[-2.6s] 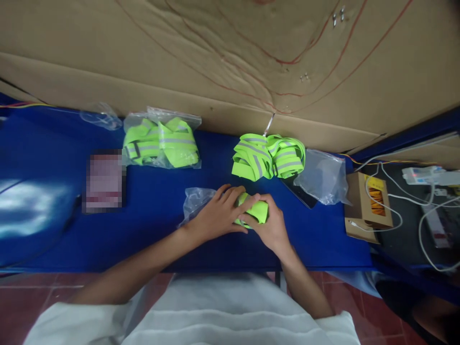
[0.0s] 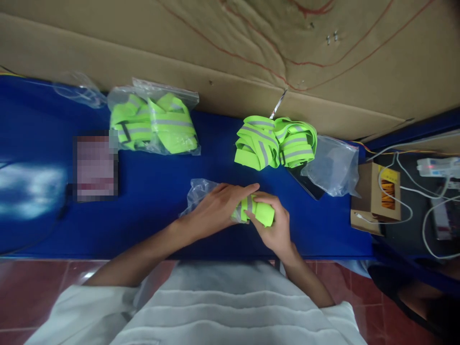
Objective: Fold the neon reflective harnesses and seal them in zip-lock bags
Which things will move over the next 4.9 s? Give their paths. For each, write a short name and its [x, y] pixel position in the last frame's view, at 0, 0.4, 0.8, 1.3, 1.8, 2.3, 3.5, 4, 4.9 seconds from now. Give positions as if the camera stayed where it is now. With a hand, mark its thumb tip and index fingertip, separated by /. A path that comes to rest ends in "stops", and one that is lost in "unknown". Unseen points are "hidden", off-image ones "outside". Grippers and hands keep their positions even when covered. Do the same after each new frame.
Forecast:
neon reflective harness: [253, 212] [249, 218] [248, 220] [245, 228] [203, 212] [221, 217] [223, 210] [238, 213] [235, 218]
clear zip-lock bag: [203, 195] [200, 193] [200, 207] [202, 216] [200, 211] [221, 219] [225, 211] [239, 214] [235, 214]
left hand: [244, 210]/[256, 188] [240, 203]/[268, 193] [253, 220]/[265, 190] [254, 238]/[269, 196] [250, 211]/[269, 185] [238, 214]/[248, 183] [228, 208]/[232, 198] [224, 213]/[224, 206] [228, 193]/[230, 178]
right hand: [248, 214]/[254, 203] [243, 223]/[242, 200] [250, 218]/[245, 216] [253, 234]/[241, 232] unknown

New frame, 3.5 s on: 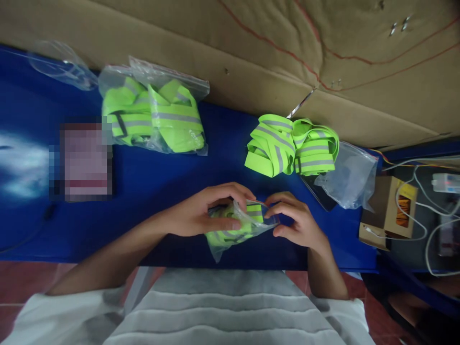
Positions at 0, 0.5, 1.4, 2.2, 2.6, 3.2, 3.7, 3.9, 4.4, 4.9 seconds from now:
neon reflective harness: [234, 225] [251, 233] [245, 232] [243, 231] [234, 233] [235, 237] stops
clear zip-lock bag: [235, 227] [252, 234] [245, 228] [243, 227] [234, 228] [233, 233] [234, 235] stops
left hand: [240, 226]/[244, 214] [235, 232]/[236, 224] [240, 206]/[241, 187] [247, 197]/[248, 199] [250, 200]/[243, 201] [254, 206]/[253, 206] [246, 203]/[258, 209] [244, 202]/[259, 206] [252, 208]/[254, 208] [251, 208]/[256, 211]
right hand: [271, 236]/[266, 220] [288, 249]/[287, 237] [278, 212]/[277, 208] [274, 214]/[277, 214] [266, 214]/[265, 213] [258, 213]/[259, 214] [258, 222]/[259, 215] [256, 226]/[257, 218] [254, 218]/[255, 216] [254, 215]/[256, 216]

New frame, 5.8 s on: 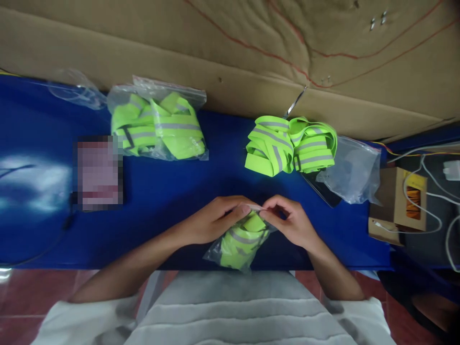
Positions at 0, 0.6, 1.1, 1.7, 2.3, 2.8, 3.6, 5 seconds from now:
neon reflective harness: [241, 241] [240, 229] [250, 222] [196, 118] [203, 127] stops
clear zip-lock bag: [240, 238] [239, 225] [249, 219] [196, 118] [200, 123] stops
neon reflective harness: [313, 146] [313, 146] [313, 146] [313, 146] [313, 146] [311, 151] [339, 216] [266, 167]
clear zip-lock bag: [354, 171] [354, 171] [354, 171] [354, 171] [400, 177] [355, 203] [137, 332] [137, 332]
left hand: [253, 209]/[262, 213] [248, 196]/[252, 198] [244, 196]/[255, 193] [203, 160]/[158, 118] [305, 207]/[312, 170] unknown
right hand: [260, 212]/[262, 214] [267, 206]/[266, 209] [278, 201]/[277, 201] [335, 190]/[315, 193] [365, 203]/[375, 191] [302, 169]/[323, 138] unknown

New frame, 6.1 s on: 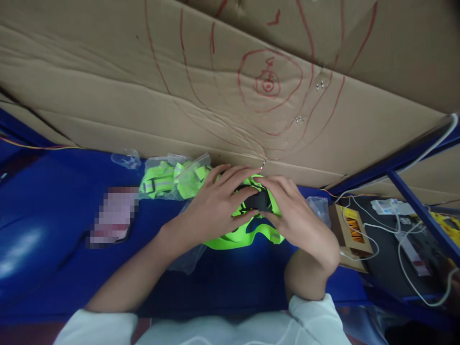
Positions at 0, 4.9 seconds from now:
neon reflective harness: [246, 211] [258, 237]
left hand: [255, 207]/[257, 192] [187, 158]/[188, 156]

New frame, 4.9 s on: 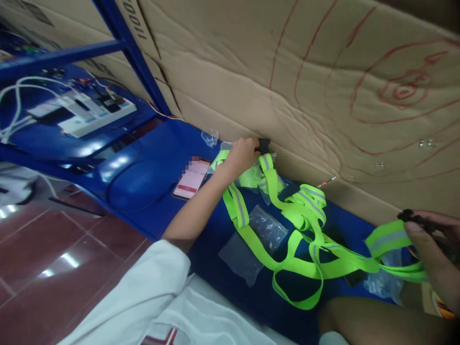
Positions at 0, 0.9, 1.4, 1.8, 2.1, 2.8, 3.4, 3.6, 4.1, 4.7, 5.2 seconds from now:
neon reflective harness: [302, 257] [297, 260] [308, 268] [302, 249] [300, 246] [294, 236] [306, 244] [310, 238] [300, 243] [297, 248] [321, 284]
left hand: [256, 151]/[257, 149] [223, 177]/[220, 167] [276, 157]/[272, 155] [304, 184]/[309, 181] [305, 187]/[320, 179] [287, 155]/[303, 140] [298, 174]/[320, 160] [286, 156]/[312, 136] [302, 170]/[324, 157] [314, 192]/[342, 182] [355, 257]/[358, 208]

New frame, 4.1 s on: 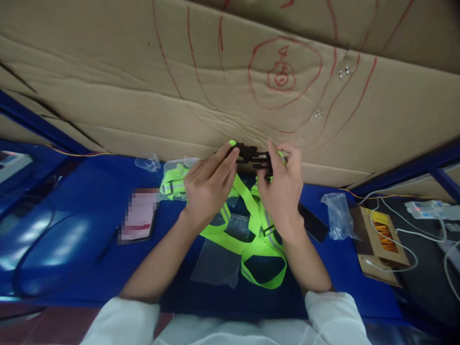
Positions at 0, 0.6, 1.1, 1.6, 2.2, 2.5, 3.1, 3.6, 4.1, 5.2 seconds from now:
neon reflective harness: [250, 233] [249, 238] [258, 264] [250, 260] [262, 248] [256, 245] [254, 251] [252, 260] [245, 268] [252, 254]
left hand: [234, 166]/[243, 149] [252, 182]/[266, 165] [270, 230]/[271, 185] [267, 250]/[264, 219] [277, 245]/[279, 202] [280, 227]/[272, 197] [279, 247]/[281, 217] [270, 258]/[274, 226] [263, 261]/[263, 240] [280, 250]/[276, 233]
right hand: [268, 166]/[265, 141] [266, 166]/[271, 131] [273, 210]/[319, 152] [311, 199]/[291, 187] [311, 195]/[293, 185] [284, 194]/[265, 187] [274, 202]/[270, 195] [280, 203]/[277, 199] [240, 256]/[246, 193] [256, 221]/[251, 196]

